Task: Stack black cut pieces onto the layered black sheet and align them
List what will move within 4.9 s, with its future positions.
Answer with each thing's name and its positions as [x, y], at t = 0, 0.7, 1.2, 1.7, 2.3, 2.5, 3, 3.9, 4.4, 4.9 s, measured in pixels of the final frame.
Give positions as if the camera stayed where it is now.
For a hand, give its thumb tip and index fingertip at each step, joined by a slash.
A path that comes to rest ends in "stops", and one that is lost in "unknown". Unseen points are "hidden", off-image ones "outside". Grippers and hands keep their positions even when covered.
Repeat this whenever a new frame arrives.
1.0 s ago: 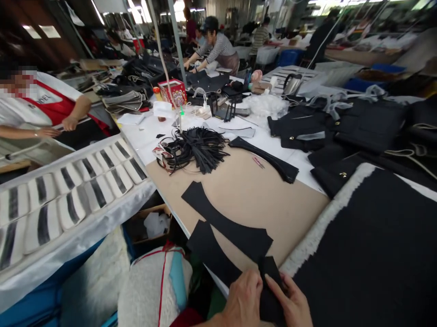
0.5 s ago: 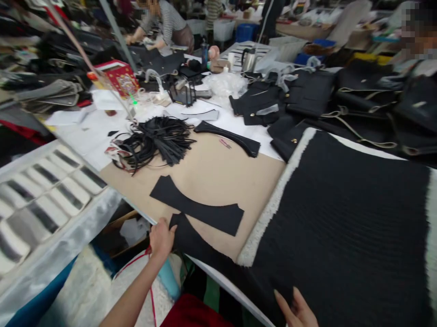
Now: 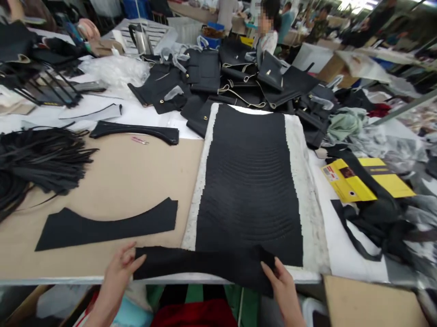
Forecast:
black curved cut piece: [203, 263] [262, 255] stops
left hand: [146, 251]/[134, 246] [219, 240]/[206, 231] unknown
right hand: [262, 264]/[262, 259] [312, 251]/[312, 252] [311, 249]/[313, 245] [314, 252]/[317, 245] [312, 253]/[306, 250] [312, 253]/[307, 250] [304, 255]/[302, 252] [309, 253]/[305, 251] stops

